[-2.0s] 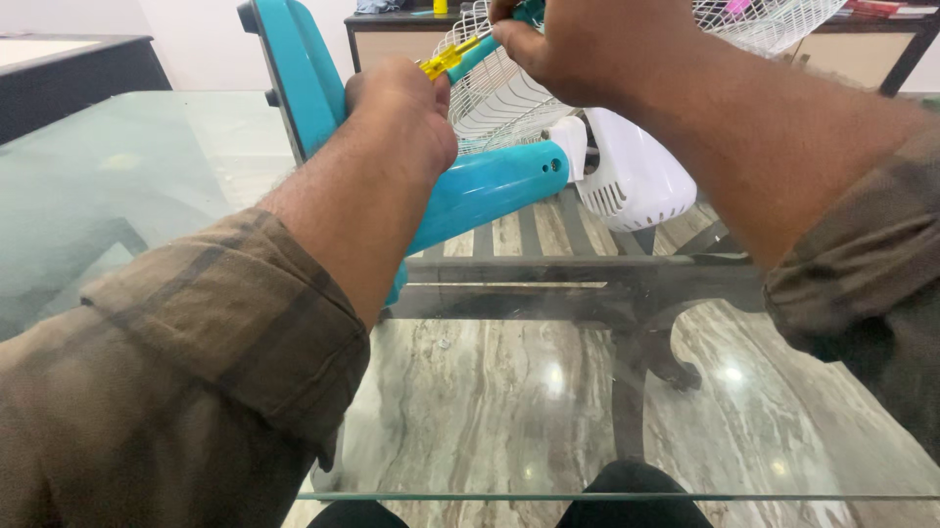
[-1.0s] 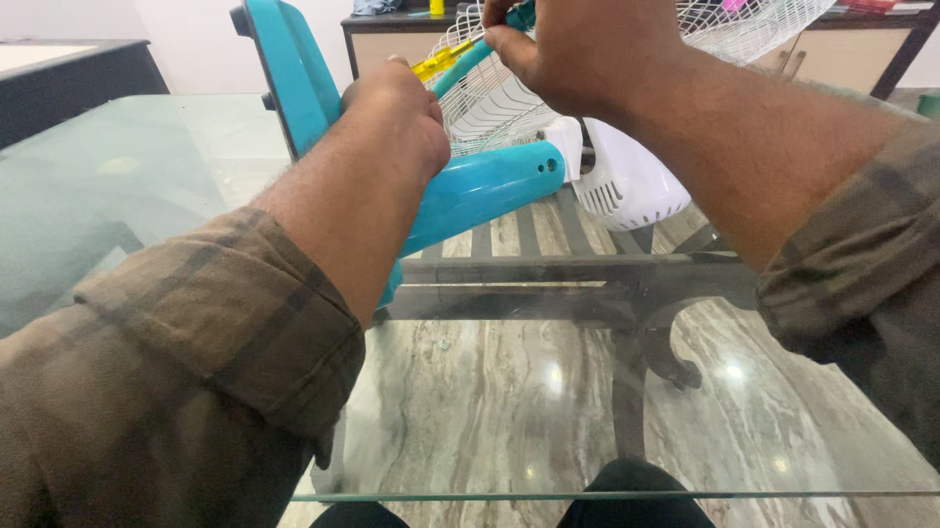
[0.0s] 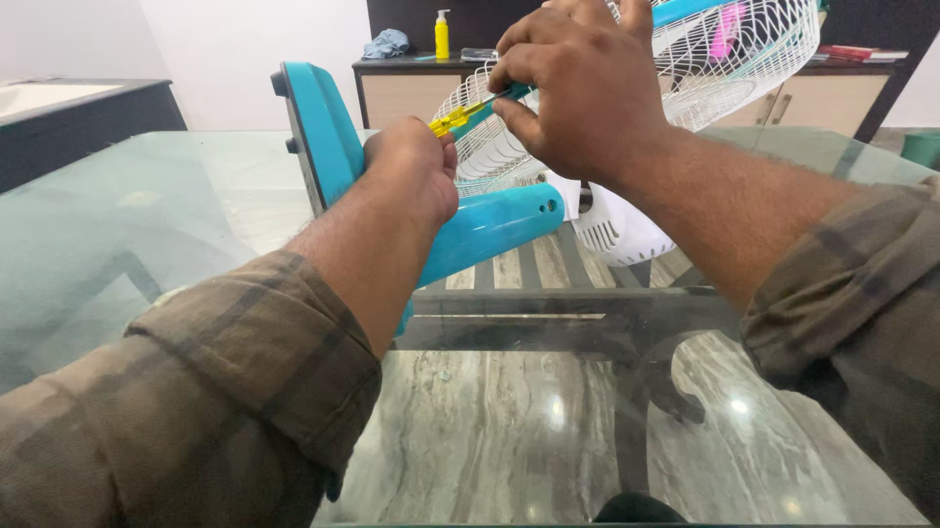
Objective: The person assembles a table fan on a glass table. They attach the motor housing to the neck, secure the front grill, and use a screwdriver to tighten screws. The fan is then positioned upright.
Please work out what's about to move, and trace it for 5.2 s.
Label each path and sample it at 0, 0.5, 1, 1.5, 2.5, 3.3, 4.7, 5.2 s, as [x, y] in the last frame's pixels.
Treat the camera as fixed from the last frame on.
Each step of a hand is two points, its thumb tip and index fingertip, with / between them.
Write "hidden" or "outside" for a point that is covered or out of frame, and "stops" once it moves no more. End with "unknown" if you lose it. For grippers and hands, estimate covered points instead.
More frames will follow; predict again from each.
left hand: [412, 126]/[422, 128] [416, 117]/[432, 127] [409, 117]/[427, 133] [417, 126]/[429, 129] [418, 108]/[433, 122] [414, 119]/[431, 130] [419, 120]/[436, 133] [422, 113]/[438, 127]

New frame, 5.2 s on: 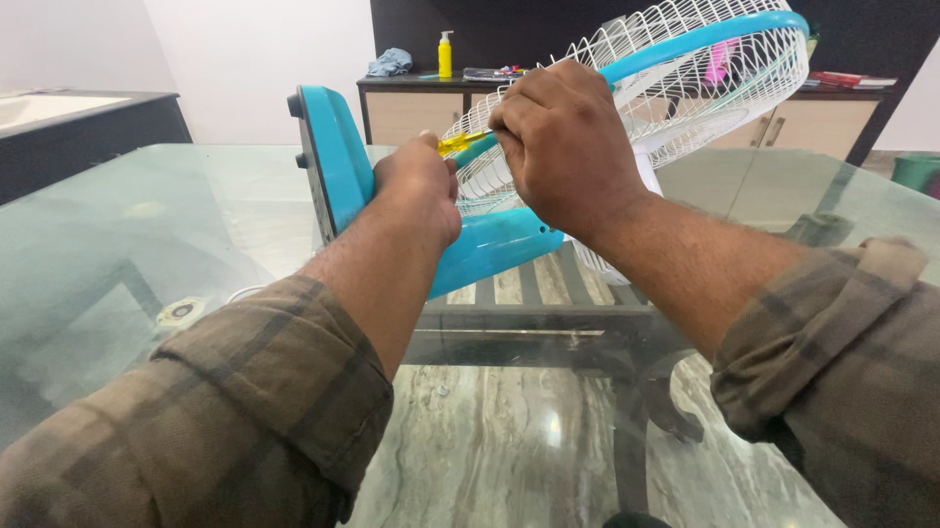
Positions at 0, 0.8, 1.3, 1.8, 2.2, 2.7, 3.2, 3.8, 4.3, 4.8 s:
teal and white table fan: [549, 217] [548, 219] [548, 219] [546, 219] [554, 218] [553, 208] [544, 209] [534, 201] stops
yellow screwdriver: [455, 142] [453, 150] [455, 153] [457, 157] [477, 148] [534, 216] [666, 249] [630, 289] [608, 315] [593, 343]
left hand: [425, 134]/[440, 147] [416, 150]/[435, 155] [422, 155]/[434, 152] [406, 139]/[433, 151] [427, 114]/[461, 150] [508, 197]/[508, 209] [409, 263]/[297, 188] [382, 232]/[333, 179] [387, 237]/[295, 177] [592, 363]/[582, 340]
right hand: [497, 130]/[499, 126] [495, 135]/[495, 121] [492, 134]/[496, 131] [485, 141]/[487, 136] [500, 133]/[490, 138] [543, 222]/[557, 211] [654, 245]/[677, 237] [620, 279]/[641, 255] [618, 312]/[623, 284] [597, 354]/[606, 298]

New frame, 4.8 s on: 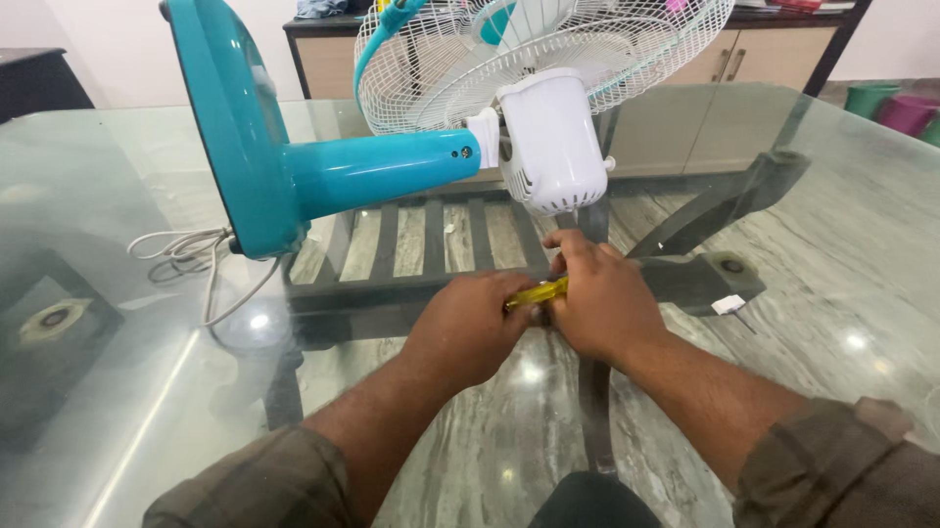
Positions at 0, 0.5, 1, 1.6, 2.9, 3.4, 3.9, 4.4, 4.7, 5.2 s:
yellow screwdriver: [540, 292] [512, 282] [429, 291] [337, 306] [284, 328] stops
small white plastic piece with bolt: [728, 305] [628, 305] [552, 305] [392, 285] [384, 317] [371, 307] [356, 293] [375, 283] [360, 289] [359, 286]
left hand: [539, 313]/[530, 290] [504, 304]/[493, 291] [422, 308]/[417, 297] [340, 321]/[343, 299] [446, 297]/[447, 278] [432, 295]/[433, 281] [431, 288]/[428, 287] [431, 286]/[424, 289] [422, 286]/[415, 282] [425, 290]/[419, 284]
right hand: [548, 304]/[555, 245] [642, 281]/[676, 244] [563, 279]/[561, 275] [454, 281]/[465, 252] [463, 269]/[460, 256] [452, 287]/[448, 268] [449, 295]/[445, 273] [451, 289]/[445, 268] [455, 285]/[446, 270] [438, 289]/[430, 280]

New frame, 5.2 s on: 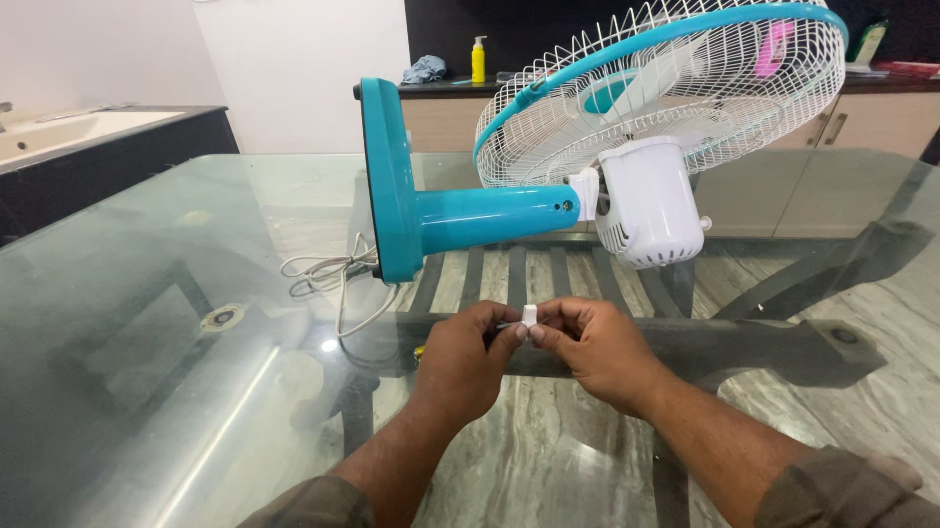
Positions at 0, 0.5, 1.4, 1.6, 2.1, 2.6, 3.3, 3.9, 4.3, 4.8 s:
yellow screwdriver: [420, 352] [420, 352] hidden hidden [409, 336] [383, 346] [396, 332] [501, 394] [503, 369] [504, 367]
small white plastic piece with bolt: [529, 317] [528, 322] [572, 293] [567, 288] [571, 289] [539, 311] [558, 296] [549, 307] [552, 301] [524, 301]
left hand: [523, 330]/[516, 325] [518, 332]/[512, 329] [497, 306]/[497, 312] [495, 305]/[486, 306] [397, 338]/[403, 332] [522, 331]/[505, 324] [409, 342]/[417, 328] [538, 319]/[544, 328] [510, 310]/[514, 307] [514, 304]/[524, 306]
right hand: [533, 331]/[524, 323] [537, 322]/[528, 323] [568, 301]/[561, 299] [569, 294]/[564, 294] [573, 294]/[566, 294] [542, 328]/[531, 313] [558, 302]/[551, 300] [550, 316]/[539, 302] [555, 309]/[542, 299] [527, 346]/[534, 321]

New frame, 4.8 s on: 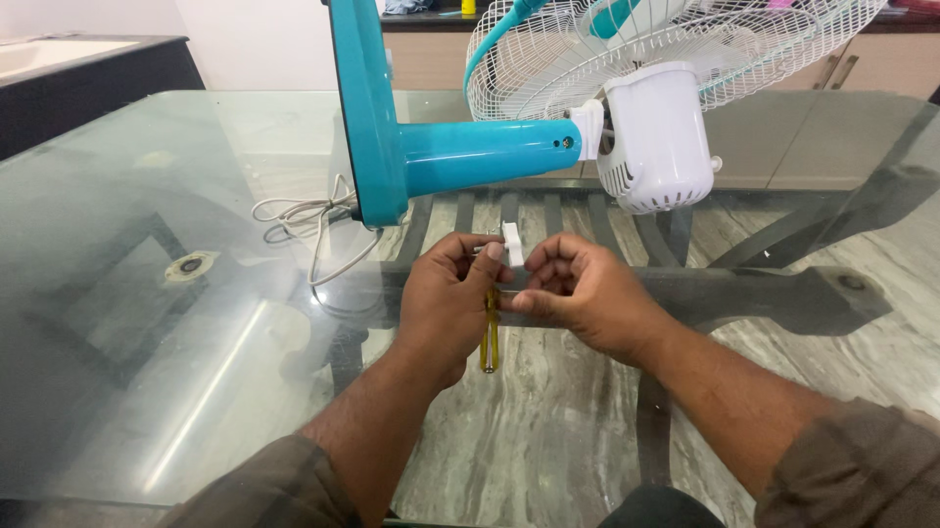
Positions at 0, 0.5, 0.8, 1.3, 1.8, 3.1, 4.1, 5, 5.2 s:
yellow screwdriver: [491, 315] [484, 323] [486, 343] [590, 249] [588, 267] [531, 250] [587, 255] [578, 274] [574, 273]
small white plastic piece with bolt: [513, 245] [517, 243] [528, 251] [525, 277] [532, 281] [517, 260] [538, 278] [537, 283] [493, 248]
left hand: [501, 248]/[513, 250] [503, 250]/[514, 248] [505, 250]/[517, 252] [515, 264]/[520, 269] [524, 272]/[523, 273] [525, 263]/[519, 267] [543, 287]/[534, 277] [530, 285]/[528, 271] [497, 254]/[486, 251]
right hand: [516, 294]/[523, 267] [486, 314]/[506, 272] [489, 295]/[484, 300] [553, 254]/[553, 259] [546, 264]/[551, 273] [525, 253]/[521, 280] [546, 262]/[549, 278] [547, 271]/[552, 281] [545, 275]/[551, 286]

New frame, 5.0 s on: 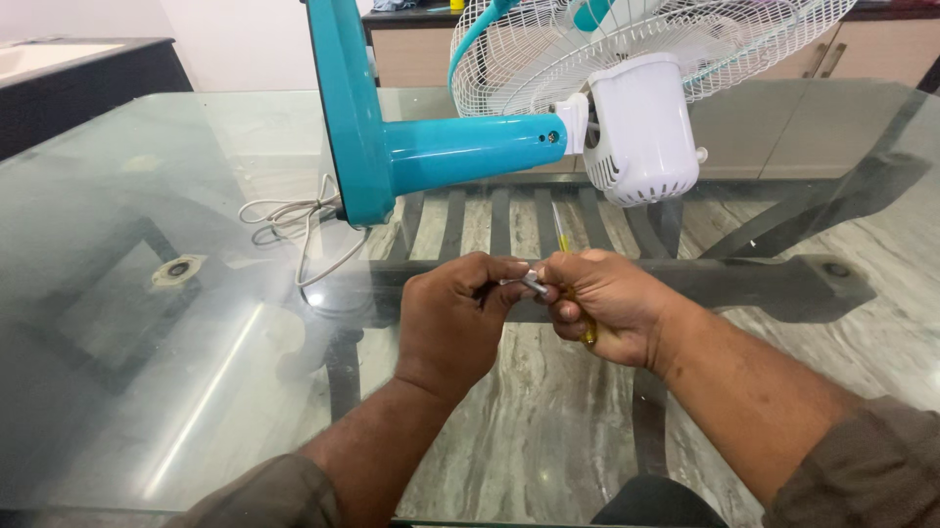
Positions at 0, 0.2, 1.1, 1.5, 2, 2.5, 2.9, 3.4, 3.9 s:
small white plastic piece with bolt: [530, 280] [486, 246] [504, 268] [503, 268] [504, 268] [506, 273] [514, 283] [494, 268] [505, 269]
left hand: [523, 282]/[521, 268] [489, 251]/[479, 249] [494, 253]/[506, 253] [492, 253]/[509, 255] [491, 252]/[508, 256] [493, 252]/[513, 264] [508, 263]/[514, 275] [492, 258]/[487, 256] [496, 254]/[504, 263]
right hand: [541, 268]/[546, 277] [538, 272]/[545, 283] [510, 269]/[531, 275] [514, 268]/[529, 278] [520, 269]/[534, 284] [521, 271]/[536, 289] [528, 286]/[553, 313] [525, 310]/[551, 328] [527, 273]/[533, 287]

